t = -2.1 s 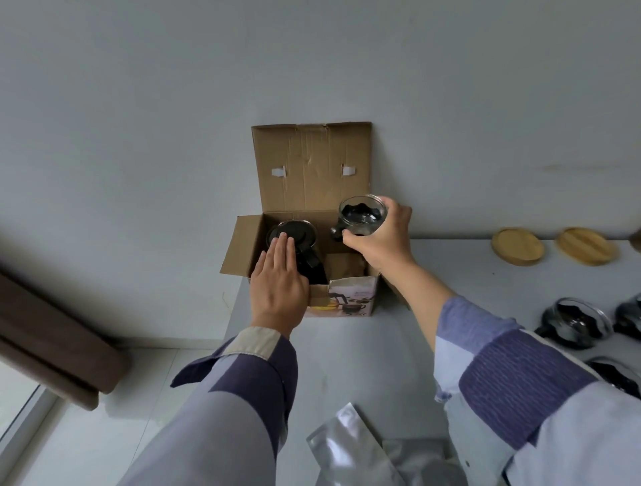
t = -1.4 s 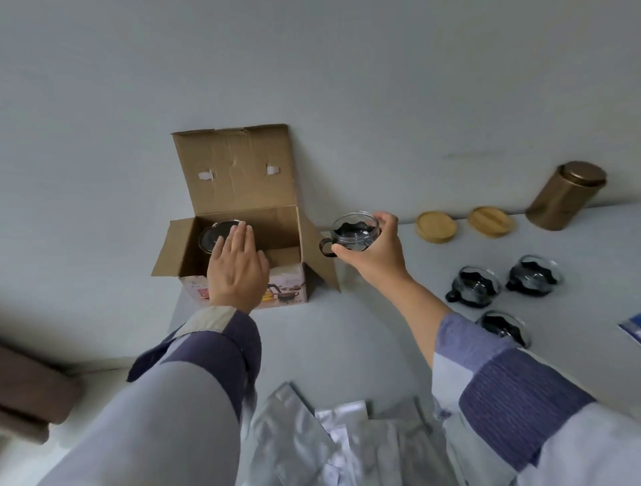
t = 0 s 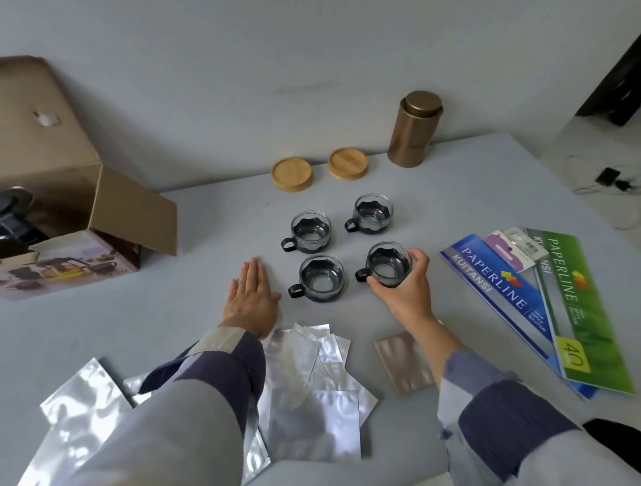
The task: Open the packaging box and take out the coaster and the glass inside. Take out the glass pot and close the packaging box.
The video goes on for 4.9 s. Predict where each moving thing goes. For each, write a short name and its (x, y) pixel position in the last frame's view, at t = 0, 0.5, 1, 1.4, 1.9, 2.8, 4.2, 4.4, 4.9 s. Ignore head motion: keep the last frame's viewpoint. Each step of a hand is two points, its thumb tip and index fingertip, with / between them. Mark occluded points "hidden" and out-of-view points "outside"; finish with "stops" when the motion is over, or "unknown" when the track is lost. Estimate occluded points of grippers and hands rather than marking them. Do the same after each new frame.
glass teapot with black lid and handle: (12, 212) (12, 212) (12, 212) (3, 215) (24, 199) (185, 200) (188, 207) stops
red cardboard packaging box: (62, 230) (62, 230) (62, 230) (62, 230) (62, 230) (62, 230) (62, 230) (62, 230) (33, 231)
left hand: (275, 289)/(258, 261) (250, 280)/(245, 252) outside outside outside stops
right hand: (369, 279)/(405, 251) (354, 266)/(382, 213) (81, 242)/(76, 222) outside/(17, 240) (0, 205)/(41, 216) (176, 200)/(197, 218) (142, 217)/(152, 231) (146, 214)/(150, 221) (40, 179)/(62, 158)

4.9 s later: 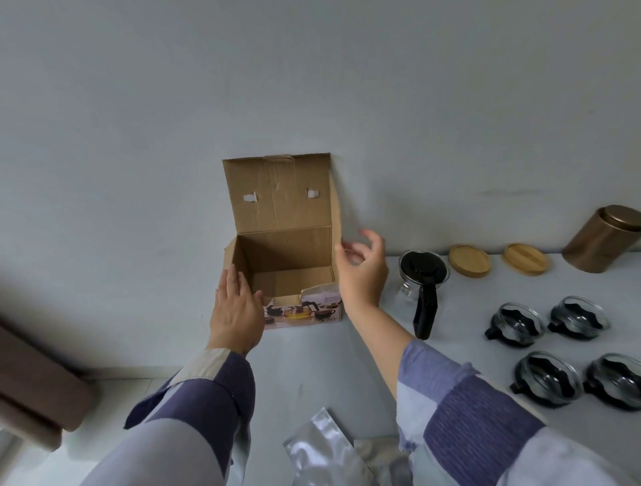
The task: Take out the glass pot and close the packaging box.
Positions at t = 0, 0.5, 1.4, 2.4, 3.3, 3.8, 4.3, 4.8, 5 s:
red cardboard packaging box: (288, 279) (284, 278) (290, 273) (284, 273) (286, 271) (287, 270) (287, 271) (287, 270) (288, 262)
left hand: (257, 287)/(237, 270) (228, 274)/(189, 259) (259, 272)/(251, 250) (228, 278)/(232, 268) (245, 291)/(244, 264) (251, 295)/(243, 262) (253, 296)/(243, 263) (242, 293)/(245, 260) (242, 282)/(249, 247)
right hand: (340, 245)/(358, 231) (318, 276)/(318, 256) (327, 198)/(333, 185) (327, 284)/(311, 267) (289, 315)/(287, 291) (291, 300)/(282, 280) (287, 289)/(280, 277) (299, 289)/(315, 259) (318, 273)/(315, 247)

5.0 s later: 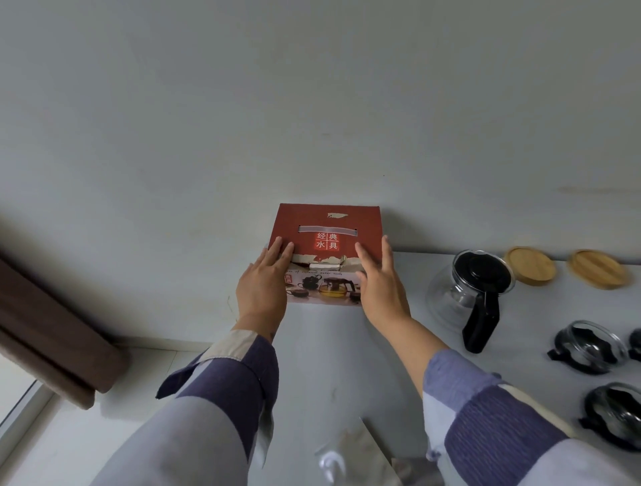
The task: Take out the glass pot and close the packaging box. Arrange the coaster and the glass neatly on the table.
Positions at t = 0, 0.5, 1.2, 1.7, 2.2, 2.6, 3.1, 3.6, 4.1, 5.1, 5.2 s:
glass cup with black handle: (613, 414) (613, 414) (613, 414) (613, 414) (613, 414) (613, 414) (613, 414) (613, 414) (614, 412) (538, 255) (535, 258)
round wooden coaster: (531, 265) (531, 265) (531, 265) (531, 265) (532, 263) (552, 279) (545, 304) (553, 312) stops
left hand: (278, 271)/(288, 234) (290, 267)/(291, 229) (537, 326)/(550, 291) (527, 359)/(510, 331) (526, 358)/(512, 328) stops
right hand: (361, 269)/(359, 240) (381, 275)/(380, 232) (613, 308)/(589, 293) (576, 291)/(565, 293) (549, 266)/(547, 271) (572, 277)/(577, 280) (578, 299)/(570, 300) (630, 339)/(626, 315) (598, 432)/outside (522, 265)/(550, 245) (520, 266)/(548, 246)

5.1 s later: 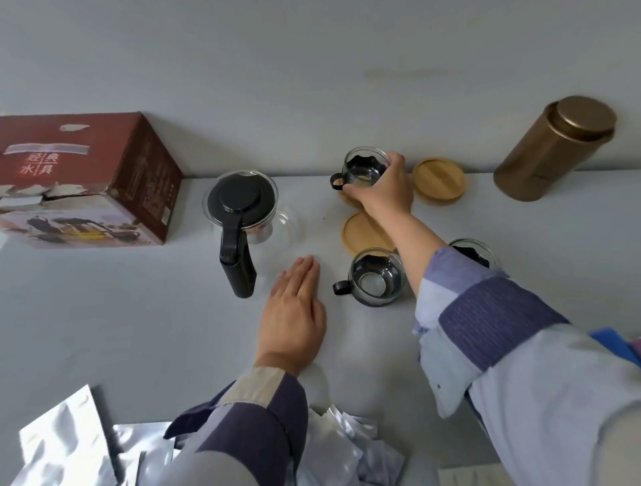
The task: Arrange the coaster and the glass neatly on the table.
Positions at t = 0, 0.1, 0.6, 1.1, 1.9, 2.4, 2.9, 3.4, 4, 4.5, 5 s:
glass cup with black handle: (376, 278) (376, 278) (376, 278) (374, 276) (373, 224) stops
round wooden coaster: (439, 179) (439, 179) (439, 179) (439, 179) (439, 179) (439, 179) (439, 179) (442, 180) (451, 220) (454, 230) (486, 234)
left hand: (312, 296)/(314, 263) (313, 295)/(314, 264) (313, 295)/(314, 264) (313, 295)/(314, 266) (314, 294)/(315, 264) (316, 297)/(314, 272) (403, 312)/(396, 275) stops
right hand: (342, 184)/(382, 155) (342, 186)/(383, 158) (363, 179)/(406, 148) (339, 298)/(408, 260) (348, 241)/(394, 213) (374, 233)/(420, 203) (493, 217)/(483, 208) (456, 185)/(456, 192) (470, 216)/(467, 214) (470, 229)/(467, 239) (521, 291)/(499, 268)

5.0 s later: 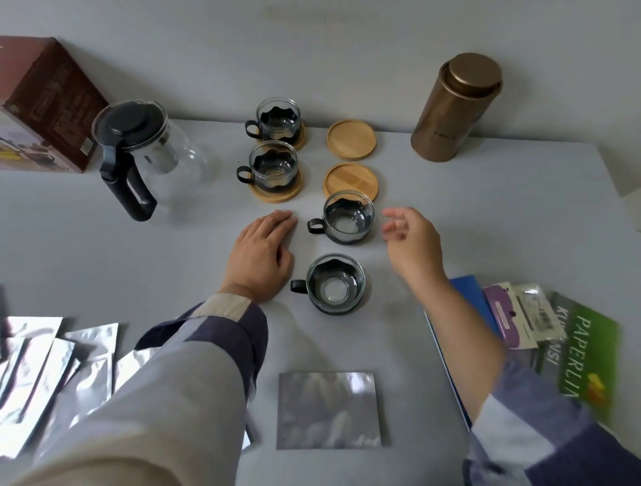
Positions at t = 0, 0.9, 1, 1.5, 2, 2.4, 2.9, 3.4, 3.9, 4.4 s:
glass cup with black handle: (335, 284) (348, 250) (360, 216) (355, 123) stops
glass cup with black handle: (348, 216) (348, 216) (348, 216) (348, 216) (348, 216) (348, 216) (357, 210) (361, 168) (361, 168) (356, 160)
left hand: (286, 247)/(293, 217) (289, 247)/(292, 217) (288, 247)/(293, 217) (287, 246)/(296, 215) (288, 245)/(296, 216) (295, 238)/(302, 210) (296, 236)/(303, 210) (296, 237)/(303, 209) (295, 236)/(302, 209) (340, 176)/(334, 150)
right hand: (396, 235)/(383, 214) (326, 284)/(360, 230) (339, 247)/(371, 196) (333, 141)/(362, 115) (352, 142)/(393, 112) (374, 237)/(384, 200) (334, 227)/(378, 204) (342, 183)/(380, 159) (343, 193)/(391, 160) (454, 139)/(456, 119)

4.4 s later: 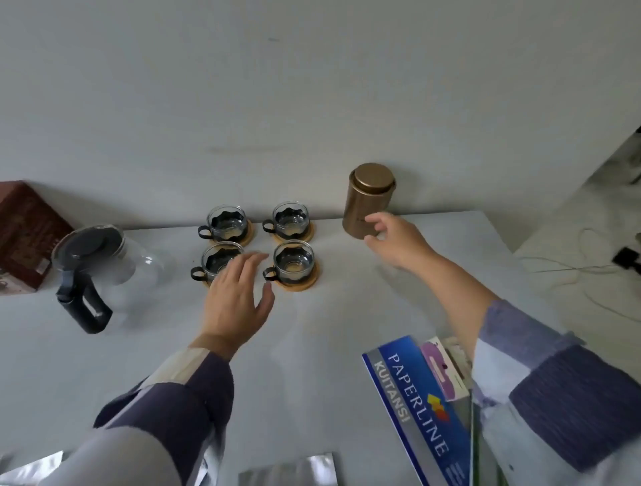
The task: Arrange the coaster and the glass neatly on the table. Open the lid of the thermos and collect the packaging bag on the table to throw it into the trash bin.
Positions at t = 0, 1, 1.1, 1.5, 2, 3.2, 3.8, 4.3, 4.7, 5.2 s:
round bronze canister lid: (373, 176) (364, 178) (365, 177) (397, 164) (381, 258) (371, 268) stops
silver foil pouch: (290, 472) (290, 472) (290, 472) (290, 472) (290, 472) (290, 472) (290, 472) (235, 482) outside outside
pile of silver foil pouches: (35, 471) (35, 471) (35, 471) (35, 471) (35, 471) (35, 471) (35, 471) (35, 471) outside outside
left hand: (272, 282)/(265, 257) (384, 210)/(351, 185) (384, 211)/(353, 185) (386, 211)/(354, 184) (386, 214)/(353, 187) (307, 263)/(311, 242) outside/(140, 468) outside outside outside
right hand: (365, 236)/(366, 218) (355, 176)/(355, 161) (357, 171)/(358, 163) (392, 152)/(386, 146) (373, 263)/(385, 244) (351, 292)/(357, 277) outside/(285, 443) (233, 484)/(242, 482) outside/(196, 477) outside/(182, 485)

